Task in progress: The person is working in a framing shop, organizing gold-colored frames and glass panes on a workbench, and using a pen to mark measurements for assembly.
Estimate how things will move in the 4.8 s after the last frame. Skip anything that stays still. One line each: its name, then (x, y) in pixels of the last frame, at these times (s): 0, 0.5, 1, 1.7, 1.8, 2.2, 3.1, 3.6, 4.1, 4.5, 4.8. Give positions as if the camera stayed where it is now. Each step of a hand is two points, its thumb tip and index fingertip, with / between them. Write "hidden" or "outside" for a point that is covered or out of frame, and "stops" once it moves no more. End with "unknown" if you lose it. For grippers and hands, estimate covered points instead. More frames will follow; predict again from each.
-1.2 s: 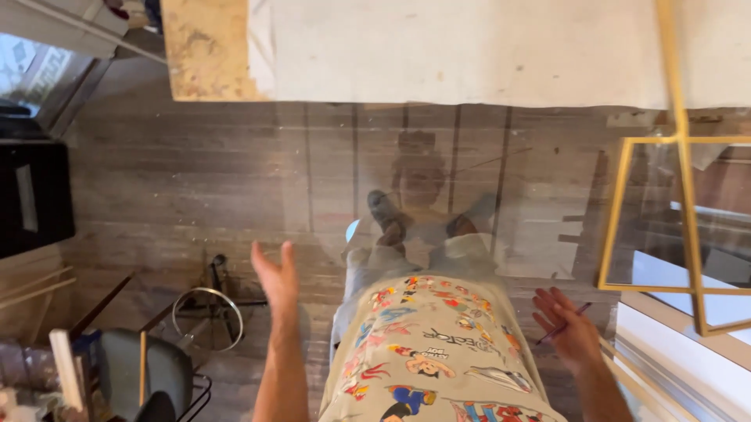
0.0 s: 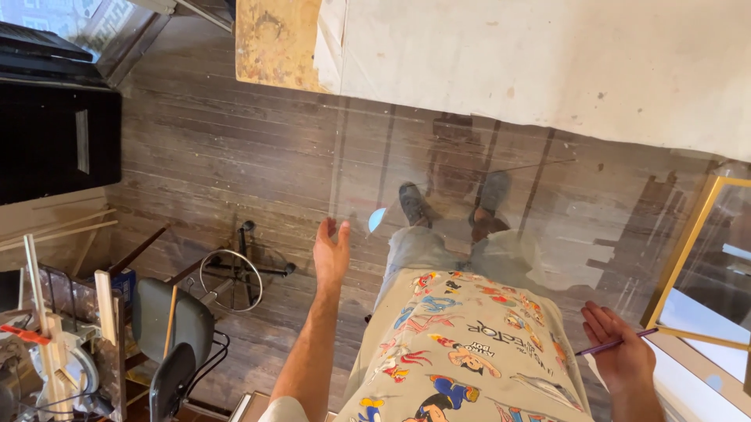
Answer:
purple pen: (616, 342) (612, 341) (748, 301) (653, 167) (658, 166) (652, 163) (662, 163) (657, 154) (653, 148) (626, 158) (616, 155)
left hand: (345, 223)/(330, 219) (334, 219)/(325, 214) (315, 115)/(309, 98) (333, 79)/(324, 31) (337, 78)/(327, 29) (344, 75)/(333, 27) (331, 79)/(324, 32) (333, 78)/(325, 30) (331, 79)/(325, 30) stops
right hand: (612, 323)/(601, 313) (609, 319)/(599, 307) (742, 272)/(711, 260) (644, 140)/(655, 147) (648, 140)/(659, 146) (643, 139)/(655, 146) (655, 143)/(661, 145) (650, 139)/(659, 136) (648, 139)/(655, 132) (624, 143)/(634, 138) (610, 142)/(620, 138)

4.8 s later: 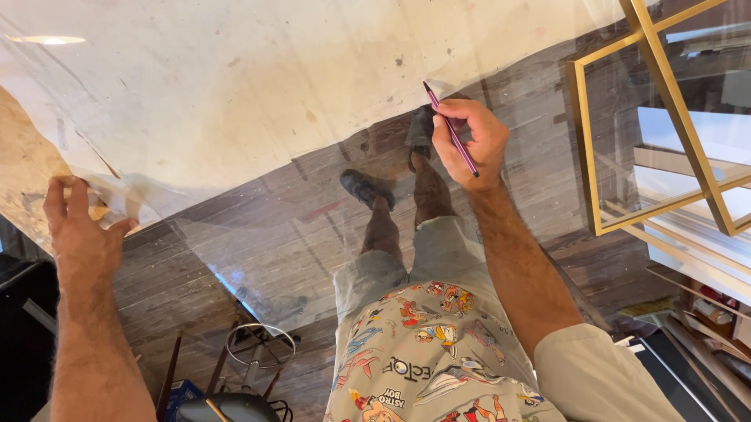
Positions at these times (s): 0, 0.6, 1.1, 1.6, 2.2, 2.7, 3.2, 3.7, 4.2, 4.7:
purple pen: (451, 129) (446, 130) (449, 129) (509, 112) (515, 151) (509, 226) (545, 318) (747, 259) hidden hidden
gold picture frame: (706, 94) (706, 94) (706, 94) (706, 94) (706, 94) (706, 94) (706, 94) (706, 94) outside outside
left hand: (132, 222)/(81, 183) (132, 222)/(80, 183) (132, 222)/(83, 182) (131, 221)/(80, 183) (128, 225)/(79, 185) (128, 226)/(82, 188) (135, 231)/(98, 210) (228, 329)/(210, 327) (411, 329)/(407, 333) (422, 316)/(413, 315)
right hand: (438, 116)/(442, 109) (434, 117)/(438, 110) (435, 116)/(437, 110) (506, 105)/(500, 96) (505, 145)/(506, 133) (496, 218)/(502, 210) (537, 300)/(523, 278) outside/(749, 248) (750, 219)/(732, 218) (746, 216)/(738, 215)

